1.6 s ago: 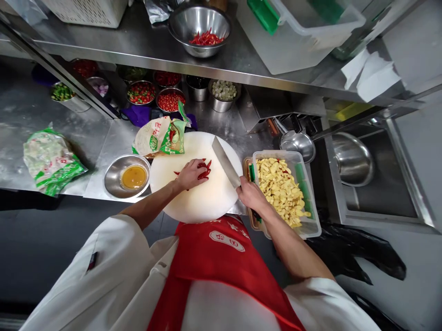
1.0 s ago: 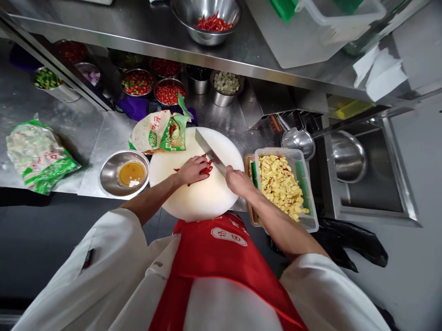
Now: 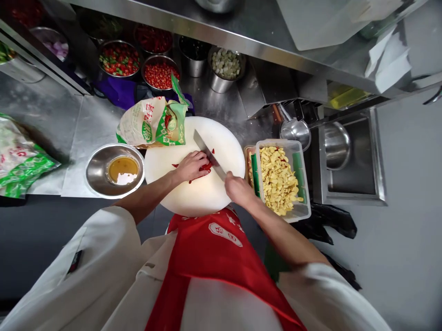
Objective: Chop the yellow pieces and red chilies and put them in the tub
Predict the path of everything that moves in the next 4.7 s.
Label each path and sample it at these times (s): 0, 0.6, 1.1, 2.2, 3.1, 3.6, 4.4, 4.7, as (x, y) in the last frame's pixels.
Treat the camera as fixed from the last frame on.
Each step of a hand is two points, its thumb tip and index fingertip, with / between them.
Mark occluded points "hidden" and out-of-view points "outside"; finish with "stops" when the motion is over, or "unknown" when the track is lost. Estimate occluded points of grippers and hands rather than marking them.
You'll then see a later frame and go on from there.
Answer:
steel cleaver with black handle: (211, 156) (208, 156) (222, 176) (210, 153) (209, 178) (204, 160) (205, 180) (193, 167)
left hand: (209, 172)/(209, 167) (207, 173)/(208, 168) (206, 174)/(207, 169) (199, 177)/(201, 171) (198, 183)/(199, 178) (196, 183)/(197, 179) (191, 184)/(191, 180) (192, 184)/(193, 181)
right hand: (230, 182)/(229, 181) (226, 181)/(226, 180) (233, 193)/(234, 192) (221, 182)/(222, 179) (225, 204)/(226, 201) (215, 190)/(215, 186) (219, 209)/(219, 205) (206, 195)/(206, 189)

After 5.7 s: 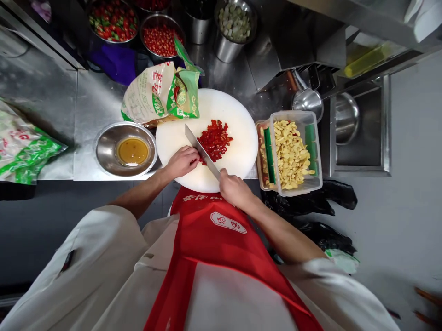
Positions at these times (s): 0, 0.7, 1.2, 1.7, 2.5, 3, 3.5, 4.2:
steel cleaver with black handle: (204, 154) (196, 152) (190, 155) (199, 155) (227, 147) (272, 135) (320, 127) (248, 161)
small bunch of red chilies: (214, 141) (214, 141) (214, 141) (214, 141) (213, 149) (256, 131) (295, 137) (283, 139)
left hand: (199, 162)/(200, 163) (195, 167)/(195, 167) (193, 169)/(193, 169) (193, 167)/(193, 167) (228, 137)/(226, 125) (272, 113)/(267, 107) (299, 129)/(297, 128) (207, 150)/(205, 140)
right hand: (224, 182)/(222, 178) (218, 176)/(216, 172) (217, 180)/(211, 173) (218, 178)/(216, 174) (223, 166)/(226, 166) (269, 151)/(269, 153) (314, 153)/(310, 152) (253, 183)/(254, 185)

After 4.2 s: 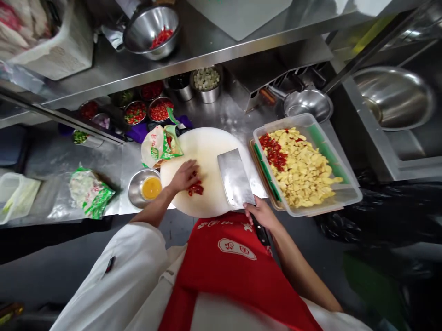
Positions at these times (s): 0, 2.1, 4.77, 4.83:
steel cleaver with black handle: (236, 181) (232, 161) (225, 166) (226, 167)
right hand: (244, 204)/(249, 205) (245, 181)/(245, 184) (241, 184)/(243, 185) (242, 184)/(243, 185)

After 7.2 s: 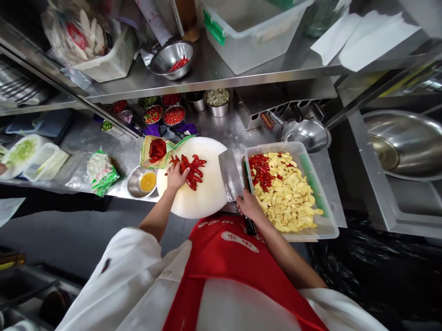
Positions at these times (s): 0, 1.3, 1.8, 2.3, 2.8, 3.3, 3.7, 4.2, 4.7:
steel cleaver with black handle: (231, 177) (228, 175) (218, 174) (223, 175) (223, 174) (221, 171) (218, 172) (218, 172) (211, 164)
large handful of red chilies: (189, 170) (194, 160) (190, 171) (198, 177) (199, 177) (198, 174) (190, 171) stops
left hand: (188, 168)/(181, 162) (204, 167)/(205, 155) (212, 182)/(204, 166) (199, 167)/(191, 158) (199, 171)/(200, 165) (208, 183)/(202, 163) (208, 197)/(206, 172) (205, 180)/(198, 157) (206, 177)/(202, 166)
right hand: (237, 196)/(236, 196) (228, 202)/(230, 193) (228, 197)/(228, 193) (234, 197)/(234, 192) (234, 197)/(234, 193) (230, 196)/(231, 189) (227, 196)/(228, 189) (227, 196)/(228, 190) (221, 188)/(223, 186)

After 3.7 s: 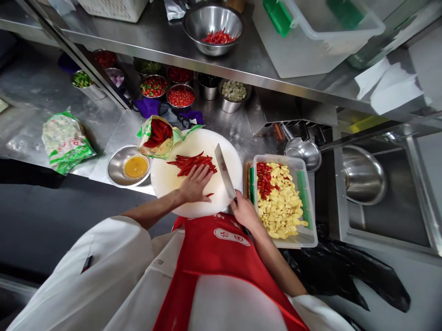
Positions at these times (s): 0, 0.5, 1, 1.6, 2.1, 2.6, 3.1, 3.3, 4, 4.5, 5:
steel cleaver with black handle: (225, 173) (225, 173) (221, 163) (222, 173) (213, 152) (215, 163) (218, 164) (217, 164) (224, 171) (223, 180) hidden
large handful of red chilies: (194, 165) (198, 167) (197, 167) (199, 171) (199, 171) (199, 172) (198, 172) (197, 173) (200, 173) stops
left hand: (209, 197)/(212, 170) (207, 177)/(204, 152) (211, 176)/(207, 162) (209, 174)/(211, 169) (212, 185)/(211, 170) (205, 179)/(203, 158) (196, 165)/(194, 156) (185, 160)/(181, 151) (212, 183)/(214, 176) (213, 177)/(215, 178) (209, 189)/(211, 182)
right hand: (232, 200)/(231, 192) (231, 200)/(231, 193) (230, 192)/(230, 189) (231, 194)/(232, 197) (221, 174)/(222, 174) (229, 189)/(228, 181) (229, 191)/(228, 185) (229, 191)/(228, 185) (237, 202)/(232, 196) (235, 204)/(230, 204) unknown

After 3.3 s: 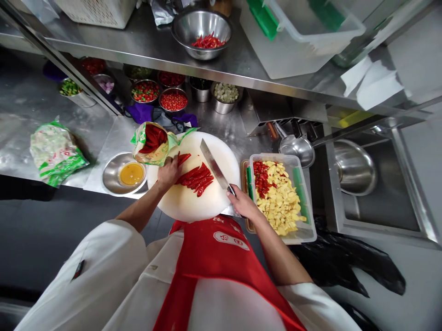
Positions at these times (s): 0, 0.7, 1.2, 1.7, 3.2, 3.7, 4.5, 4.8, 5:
steel cleaver with black handle: (215, 166) (222, 173) (221, 182) hidden (205, 165) (210, 186) (212, 169) (218, 185) (206, 160)
large handful of red chilies: (195, 177) (198, 176) (199, 177) (200, 178) (201, 175) (204, 175) (210, 173) stops
left hand: (182, 164)/(177, 156) (210, 185)/(212, 178) (211, 180)/(213, 180) (208, 191)/(210, 185) (203, 186)/(205, 182) (201, 185)/(203, 183) (206, 181)/(208, 179) stops
right hand: (228, 192)/(226, 187) (237, 203)/(232, 197) (234, 205)/(230, 205) unknown

